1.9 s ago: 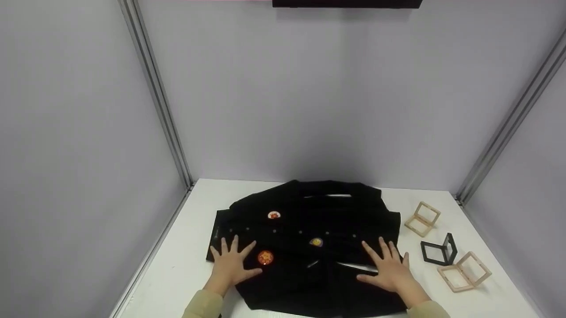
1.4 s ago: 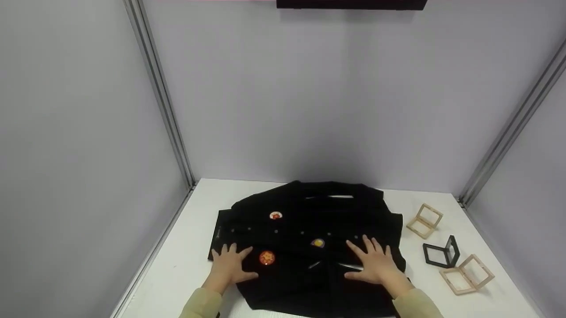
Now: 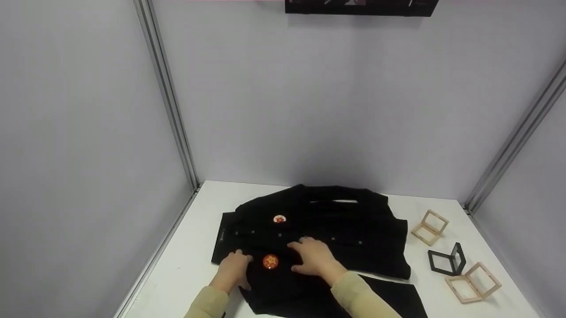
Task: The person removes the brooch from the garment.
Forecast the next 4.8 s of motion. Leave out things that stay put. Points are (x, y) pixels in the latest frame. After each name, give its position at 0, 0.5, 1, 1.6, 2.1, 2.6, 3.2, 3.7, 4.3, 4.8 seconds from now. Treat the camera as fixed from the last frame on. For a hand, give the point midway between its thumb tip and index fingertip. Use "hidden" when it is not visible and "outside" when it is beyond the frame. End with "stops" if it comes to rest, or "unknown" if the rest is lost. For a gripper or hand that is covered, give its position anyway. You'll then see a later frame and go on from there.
right hand: (289, 258) (280, 261) (279, 261) (275, 264) (270, 272) (270, 268) (270, 268) (272, 265) stops

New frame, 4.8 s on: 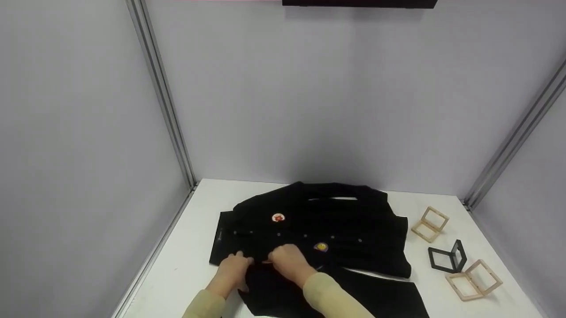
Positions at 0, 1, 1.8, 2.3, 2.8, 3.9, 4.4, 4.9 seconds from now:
round orange-red brooch: (268, 261) hidden (269, 253) stops
left hand: (246, 279) (261, 260) (265, 254) stops
right hand: (273, 262) (269, 257) (272, 251) stops

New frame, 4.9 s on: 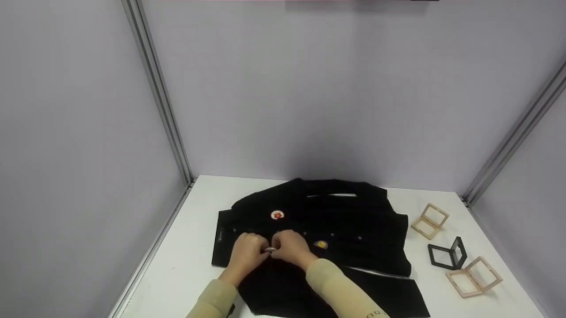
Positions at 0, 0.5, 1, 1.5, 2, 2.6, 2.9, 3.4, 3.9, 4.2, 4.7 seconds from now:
round orange-red brooch: (271, 250) (271, 252) (272, 250) (282, 247) (294, 248) (300, 244) (307, 243) (317, 239) (320, 236) stops
left hand: (266, 251) (266, 252) (266, 252) (256, 268) (251, 270) (250, 271) (248, 273) stops
right hand: (273, 252) (272, 253) (271, 248) (281, 246) (294, 248) (303, 246) (309, 244) (319, 241) (320, 236) stops

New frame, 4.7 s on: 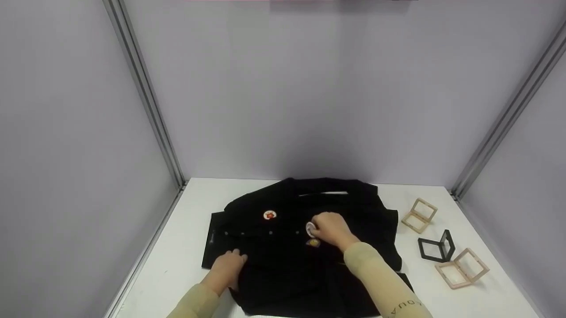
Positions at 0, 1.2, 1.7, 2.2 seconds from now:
round orange-red brooch: (312, 230) (316, 225) (324, 227) (341, 225)
right hand: (314, 230) (319, 225) (324, 228) (341, 225)

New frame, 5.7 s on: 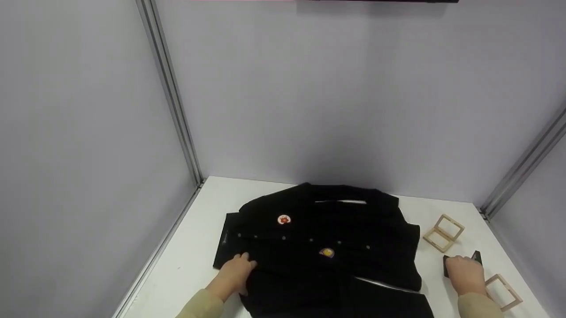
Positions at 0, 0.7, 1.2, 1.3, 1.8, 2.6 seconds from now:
right hand: (454, 271) (452, 268) (453, 268) (452, 268) (446, 263) (430, 250)

